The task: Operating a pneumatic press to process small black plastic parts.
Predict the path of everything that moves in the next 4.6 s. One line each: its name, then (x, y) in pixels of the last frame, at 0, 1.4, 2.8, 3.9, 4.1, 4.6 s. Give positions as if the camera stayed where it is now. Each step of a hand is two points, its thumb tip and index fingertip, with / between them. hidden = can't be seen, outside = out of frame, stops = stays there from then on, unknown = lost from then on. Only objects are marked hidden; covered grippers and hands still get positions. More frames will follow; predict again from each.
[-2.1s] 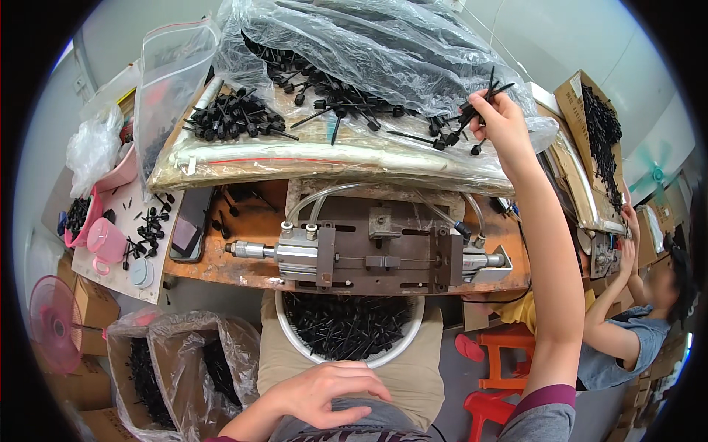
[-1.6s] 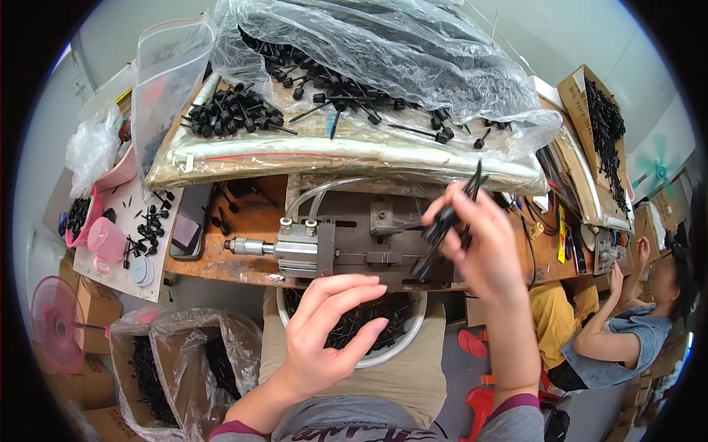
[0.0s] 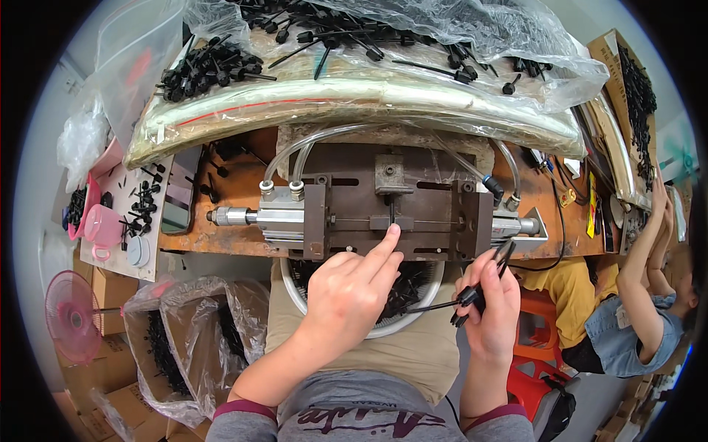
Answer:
bunch of black plastic stemmed parts: (476, 293) (465, 298) (469, 295) (439, 304) (435, 308) hidden
black plastic stemmed part: hidden hidden hidden (423, 270) (419, 264) (394, 213)
left hand: (390, 277)/(392, 260) (388, 284)/(391, 264) (389, 302)/(393, 284) (418, 321)/(424, 298) (405, 312)/(409, 294) (392, 278)/(392, 259)
right hand: (491, 263)/(475, 274) (468, 276)/(462, 276) (458, 281)/(454, 269) (444, 285)/(412, 265) (444, 284)/(412, 267) (472, 286)/(441, 294)

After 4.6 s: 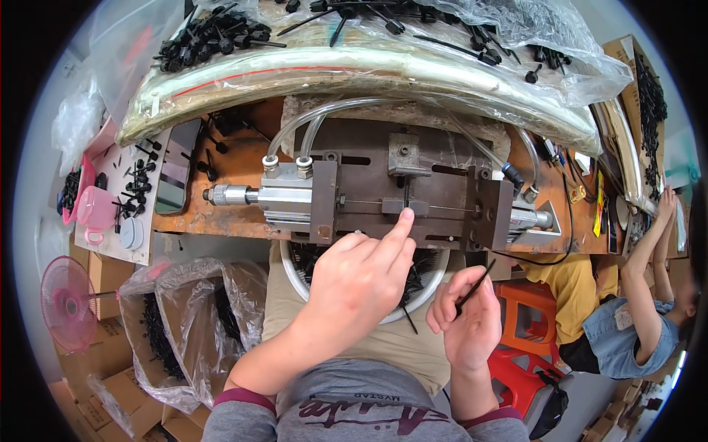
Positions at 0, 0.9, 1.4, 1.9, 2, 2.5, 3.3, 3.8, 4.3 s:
black plastic stemmed part: (473, 290) (436, 279) (441, 289) (443, 297) (443, 299) (441, 304) (432, 310) (408, 334) (417, 222)
left hand: (402, 266)/(404, 246) (404, 327)/(421, 308) (401, 341)/(419, 327) (406, 357)/(419, 342) (406, 357)/(420, 343) (405, 358)/(416, 343) (402, 361)/(412, 342) (390, 360)/(399, 341) (403, 295)/(406, 275)
right hand: (485, 279)/(453, 285) (437, 289)/(433, 264) (458, 269)/(440, 258) (473, 263)/(448, 266) (472, 266)/(445, 270) (470, 273)/(443, 275) (457, 288)/(432, 288) (427, 303)/(424, 296) (444, 277)/(441, 249)

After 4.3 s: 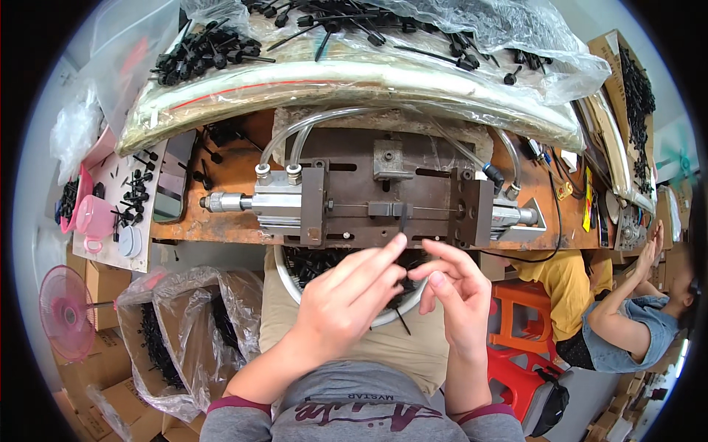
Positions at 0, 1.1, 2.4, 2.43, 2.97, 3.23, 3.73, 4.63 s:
black plastic stemmed part: (403, 223) (393, 197) hidden hidden hidden hidden hidden hidden
bunch of black plastic stemmed parts: hidden hidden hidden hidden (444, 37) (451, 44) (415, 42) (515, 66)
left hand: (392, 294)/(393, 274) (390, 268)/(393, 253) (375, 343)/(383, 327) (373, 343)/(381, 327) (374, 340)/(380, 327) (376, 343)/(382, 329) (373, 343)/(379, 328) (369, 299)/(363, 246)
right hand: (430, 275)/(427, 248) (402, 21)/(405, 1) (403, 25)/(374, 2) (403, 26)/(376, 2) (441, 49)/(437, 35) (453, 59)/(445, 38) (429, 52)/(413, 30) (499, 58)/(499, 49)

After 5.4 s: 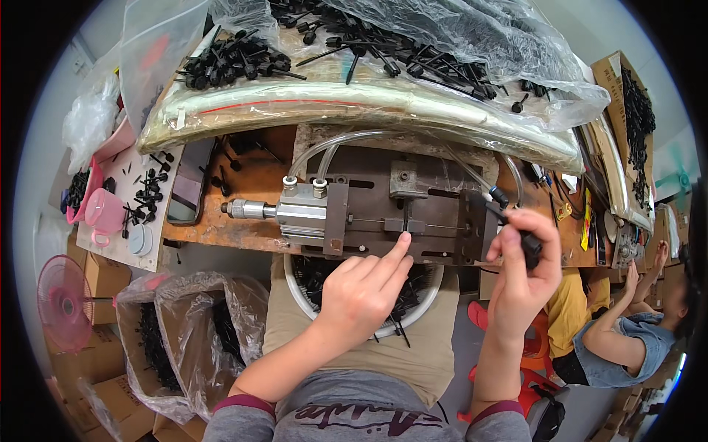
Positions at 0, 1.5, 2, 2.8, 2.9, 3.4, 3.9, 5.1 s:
black plastic stemmed part: hidden hidden hidden hidden hidden hidden (445, 291) (404, 312)
left hand: (397, 280)/(402, 262) (378, 363)/(381, 341) (378, 364)/(377, 344) unknown
right hand: (507, 231)/(514, 221) (418, 284)/(398, 279) (410, 291)/(395, 289) (496, 250)/(480, 250) (492, 269)/(477, 269) (467, 285)/(459, 277) (454, 289)/(448, 283) (433, 276)/(413, 285)

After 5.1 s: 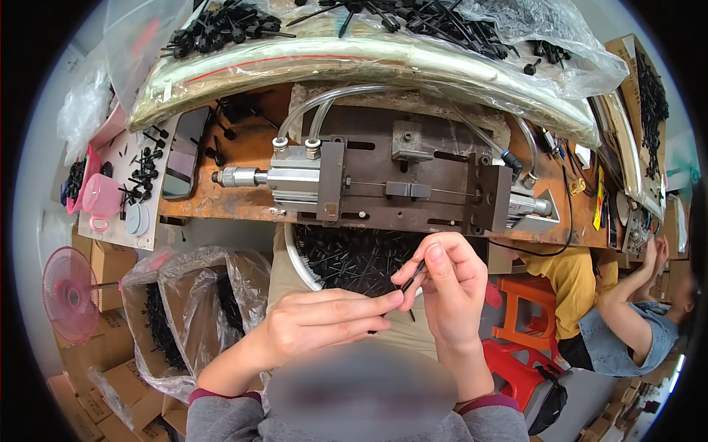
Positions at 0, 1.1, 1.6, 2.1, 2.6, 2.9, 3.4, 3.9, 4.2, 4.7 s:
black plastic stemmed part: (407, 285) (405, 291) (402, 289) (410, 182) (411, 177) (411, 177) (411, 199) hidden hidden hidden
bunch of black plastic stemmed parts: hidden hidden hidden hidden hidden hidden (473, 28) (444, 24) (444, 24) (450, 28)
left hand: (370, 335)/(382, 319) (371, 339)/(381, 321) (372, 339)/(381, 318) (397, 252)/(401, 235) (400, 245)/(405, 229) (401, 245)/(407, 230) (402, 273)/(408, 256) (389, 335)/(409, 280) (395, 338)/(416, 289) (395, 339)/(413, 296)
right hand: (438, 245)/(417, 254) (434, 266)/(409, 260) (411, 282)/(401, 277) (435, 272)/(429, 259) (437, 271)/(431, 260) (448, 266)/(445, 247) (470, 44)/(477, 20) (455, 35)/(450, 13) (463, 35)/(453, 20) (472, 33)/(461, 23)

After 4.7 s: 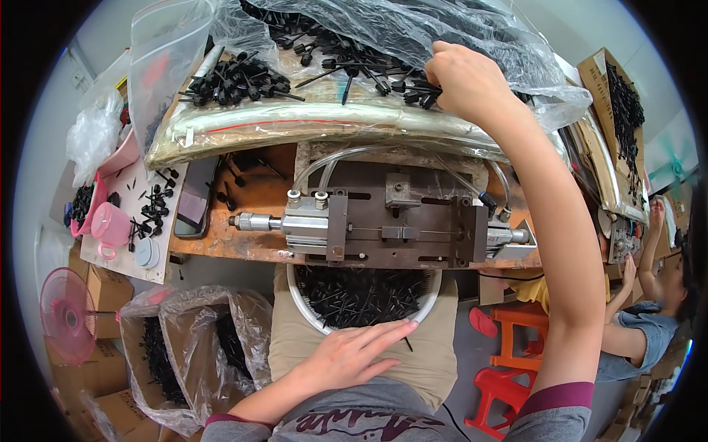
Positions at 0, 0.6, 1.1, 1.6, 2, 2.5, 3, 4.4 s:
bunch of black plastic stemmed parts: (431, 84) (465, 48) (497, 161) (460, 258) (491, 252) (493, 279) (488, 298) (485, 299)
black plastic stemmed part: hidden hidden hidden (415, 315) (407, 297) (401, 226) (401, 222) hidden
left hand: (395, 364)/(409, 323) (393, 363)/(411, 324) (390, 326)/(380, 281) (400, 338)/(408, 318) (397, 341)/(403, 320) (397, 284)/(399, 269) stops
right hand: (450, 88)/(441, 78) (460, 65)/(470, 52) (482, 155)/(479, 151) (448, 259)/(447, 252) (485, 248)/(489, 241) (472, 281)/(486, 270) (460, 288)/(480, 285) (466, 292)/(479, 285)

